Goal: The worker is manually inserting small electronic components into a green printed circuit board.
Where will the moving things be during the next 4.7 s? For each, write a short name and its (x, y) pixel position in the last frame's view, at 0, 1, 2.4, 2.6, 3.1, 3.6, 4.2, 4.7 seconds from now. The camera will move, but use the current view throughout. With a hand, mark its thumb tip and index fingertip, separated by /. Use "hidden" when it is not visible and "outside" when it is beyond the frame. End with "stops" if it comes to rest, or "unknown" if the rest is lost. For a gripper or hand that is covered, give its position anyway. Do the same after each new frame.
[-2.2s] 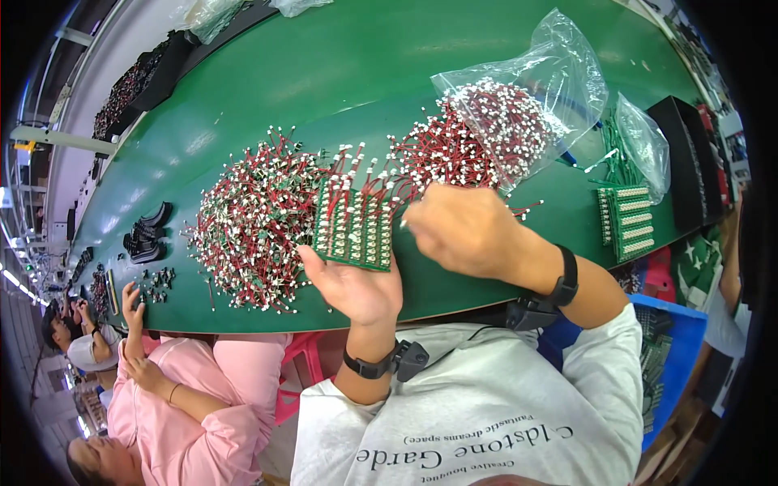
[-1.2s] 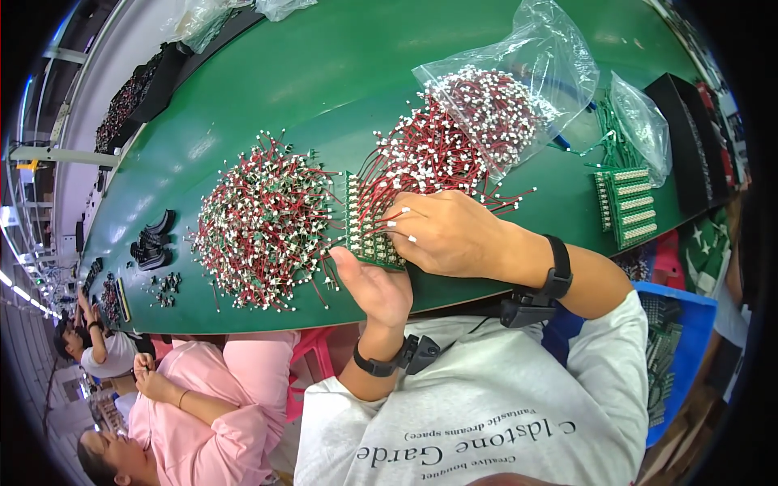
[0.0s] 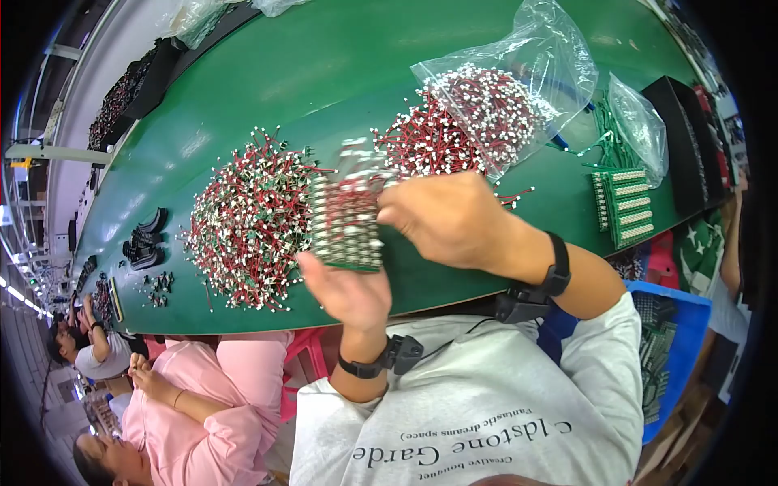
green circuit board panel with white sockets: (346, 225) (328, 228) (370, 219) (368, 220) (317, 233) (320, 232) (349, 221) (362, 219)
red wire with white connectors: hidden (400, 185) (391, 221) (386, 223) hidden hidden hidden hidden
red wire with white connectors: hidden hidden hidden hidden hidden (400, 212) (396, 201) (388, 222)
left hand: (293, 256)/(326, 196) (271, 253)/(302, 193) (313, 263)/(358, 198) (307, 258)/(354, 197) (262, 264)/(281, 203) (266, 263)/(296, 203) (287, 260)/(323, 189) (306, 259)/(340, 197)
right hand: (398, 207)/(400, 198) (413, 189)/(408, 177) (404, 225)/(404, 214) (401, 222)/(404, 212) (433, 214)/(419, 196) (417, 221)/(415, 212) (398, 230)/(398, 221) (401, 231)/(405, 222)

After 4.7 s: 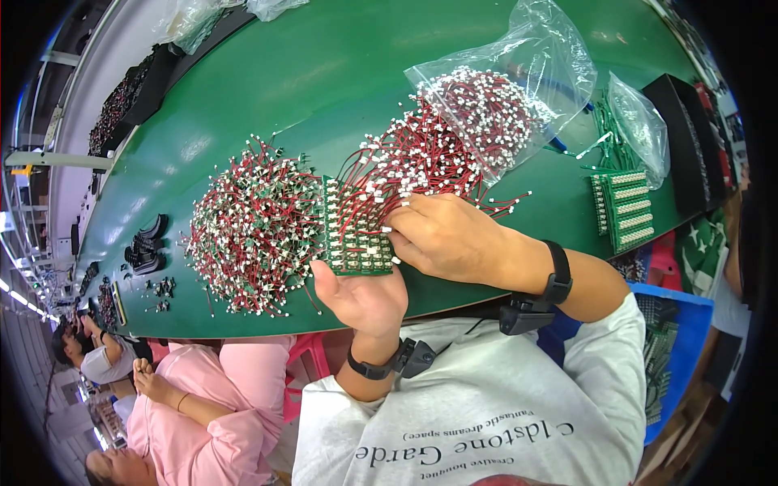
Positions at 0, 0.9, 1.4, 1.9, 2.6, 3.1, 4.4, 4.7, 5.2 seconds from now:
green circuit board panel with white sockets: (356, 228) (304, 243) (333, 238) (340, 233) (335, 265) (380, 262) (387, 270) (394, 276) (387, 267)
left hand: (301, 269)/(334, 206) (250, 283)/(274, 214) (295, 257)/(317, 214) (288, 263)/(305, 212) (279, 277)/(312, 229) (327, 295)/(393, 224) (344, 303)/(411, 238) (352, 307)/(417, 239) (349, 284)/(419, 241)
right hand: (396, 239)/(400, 230) (397, 221)/(396, 218) (412, 186)/(398, 183) (411, 192)/(400, 187) (378, 214)/(370, 197) (432, 185)/(416, 183) (452, 182)/(435, 177) (455, 183)/(439, 178) (461, 182)/(443, 175)

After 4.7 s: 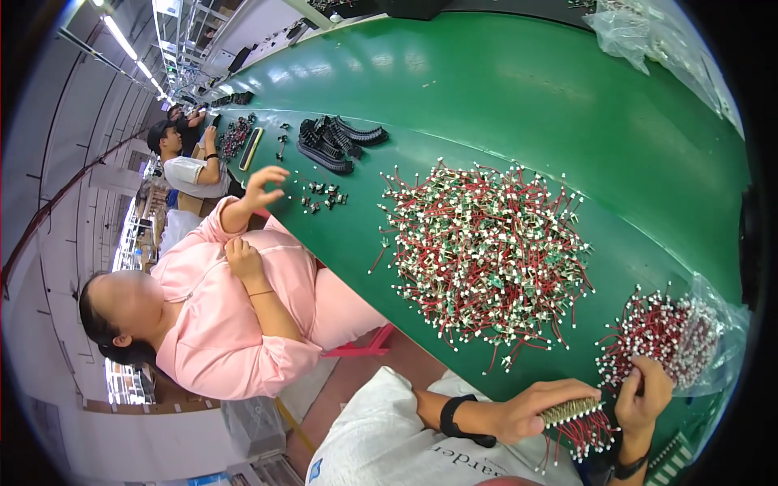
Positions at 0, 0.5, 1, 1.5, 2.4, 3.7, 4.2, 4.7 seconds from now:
green circuit board panel with white sockets: (569, 412) (574, 406) (569, 394) (565, 389) (562, 324) (598, 356) (586, 344) (538, 335)
red wire with white connectors: hidden hidden hidden hidden (589, 399) (596, 354) hidden hidden
left hand: (537, 421)/(594, 389) (556, 410)/(596, 394) (552, 383)/(594, 384) (552, 372)/(595, 374) (513, 298)/(586, 265) (551, 353)/(614, 313) (532, 338)/(604, 296) (476, 320)/(542, 287)
right hand: (640, 369)/(639, 358) (643, 372)/(642, 360) (648, 366)/(646, 352) (659, 356)/(659, 344) (595, 396)/(597, 395) (590, 373)/(599, 373) (616, 382)/(627, 382) (595, 375)/(602, 370)

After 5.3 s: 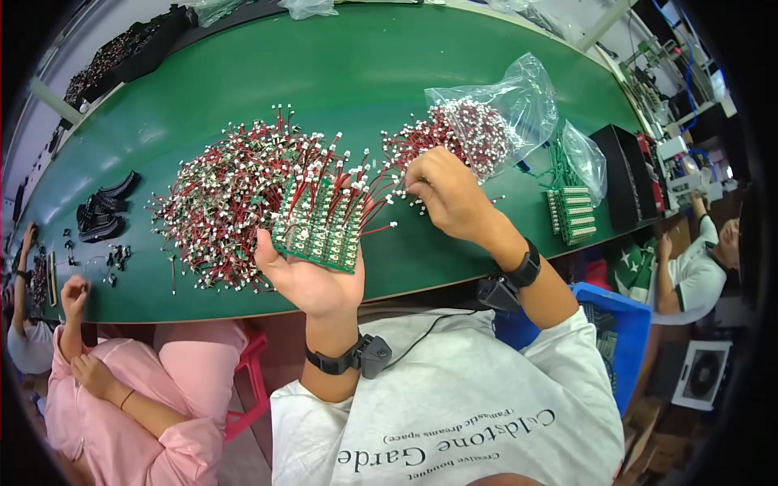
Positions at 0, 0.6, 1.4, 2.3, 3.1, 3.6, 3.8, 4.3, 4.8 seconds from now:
green circuit board panel with white sockets: (319, 225) (341, 205) (384, 201) (397, 204) (397, 206) (405, 207) (411, 208) (326, 212) (303, 223)
red wire with white connectors: hidden (437, 180) (412, 214) (416, 220) (418, 223) (426, 224) (433, 224) hidden hidden
left hand: (254, 232)/(299, 175) (276, 209)/(321, 157) (334, 214)/(382, 177) (366, 220)/(409, 192) (368, 215)/(390, 169) (383, 222)/(406, 176) (390, 224)/(408, 176) (273, 229)/(310, 168) (250, 241)/(275, 182)
right hand: (415, 187)/(412, 181) (446, 182)/(442, 176) (417, 223)/(422, 211) (430, 238)/(435, 229) (418, 231)/(422, 218) (423, 234)/(427, 223) (432, 229)/(437, 219) (457, 200)/(461, 184) (391, 191)/(390, 183)

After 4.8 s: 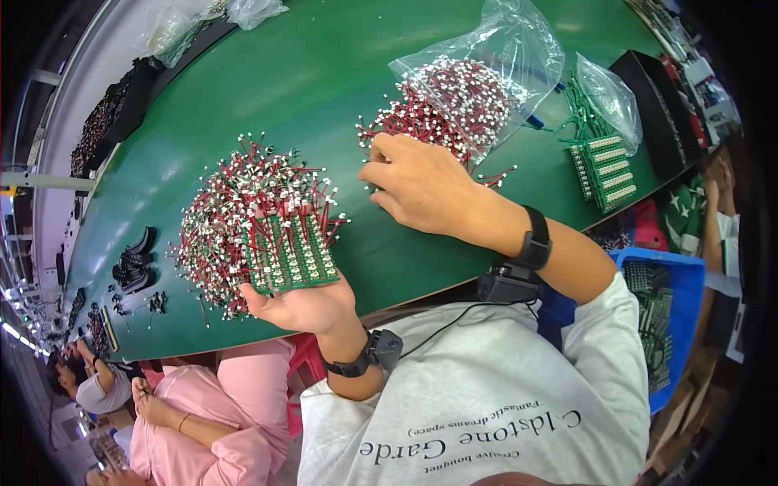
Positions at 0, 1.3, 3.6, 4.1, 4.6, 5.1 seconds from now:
green circuit board panel with white sockets: (289, 252) (340, 238) (363, 226) stops
red wire with white connectors: hidden hidden (412, 274) (396, 260) (390, 254) (394, 261)
left hand: (240, 286)/(253, 217) (305, 274)/(315, 198) (298, 254)/(339, 188) (317, 255)/(363, 198) (312, 254)/(368, 199) (314, 265)/(357, 187)
right hand: (381, 190)/(377, 181) (377, 263)/(374, 253) (422, 275)/(421, 266) (402, 258)/(403, 246) (414, 257)/(408, 248) (399, 263)/(399, 254)

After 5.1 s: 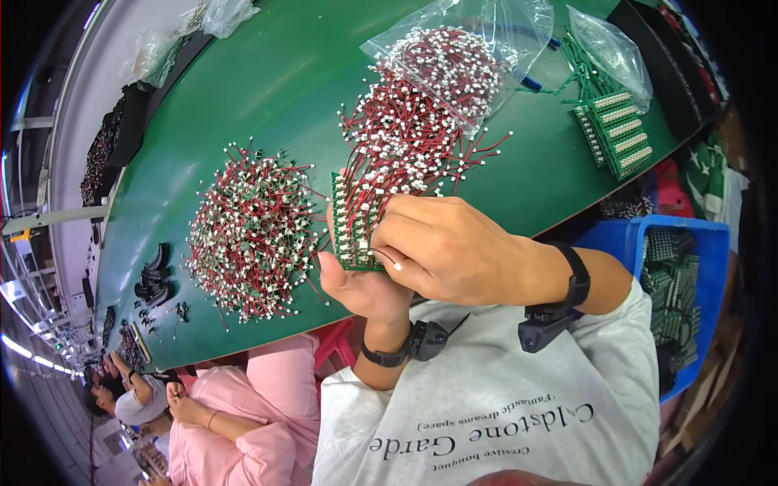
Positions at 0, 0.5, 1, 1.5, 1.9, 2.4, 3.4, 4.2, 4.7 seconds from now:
green circuit board panel with white sockets: (355, 224) (361, 222) (356, 227) (294, 256) (300, 249) (296, 254) (296, 236) (312, 200) (321, 195)
red wire with white connectors: hidden hidden hidden hidden hidden hidden hidden (350, 229) (355, 193)
left hand: (304, 269)/(338, 184) (331, 257)/(349, 180) (336, 263)/(348, 181) (253, 271)/(274, 217) (248, 278)/(266, 207) (246, 288)/(250, 224) (246, 274)/(258, 207) (264, 240)/(288, 173) (275, 234)/(299, 158)
right hand: (390, 258)/(388, 249) (392, 258)/(391, 248) (392, 246)/(388, 245) (245, 301)/(238, 257) (253, 285)/(242, 236) (407, 148)/(382, 138) (365, 161)/(356, 151) (359, 235)/(354, 226) (363, 221)/(360, 210)

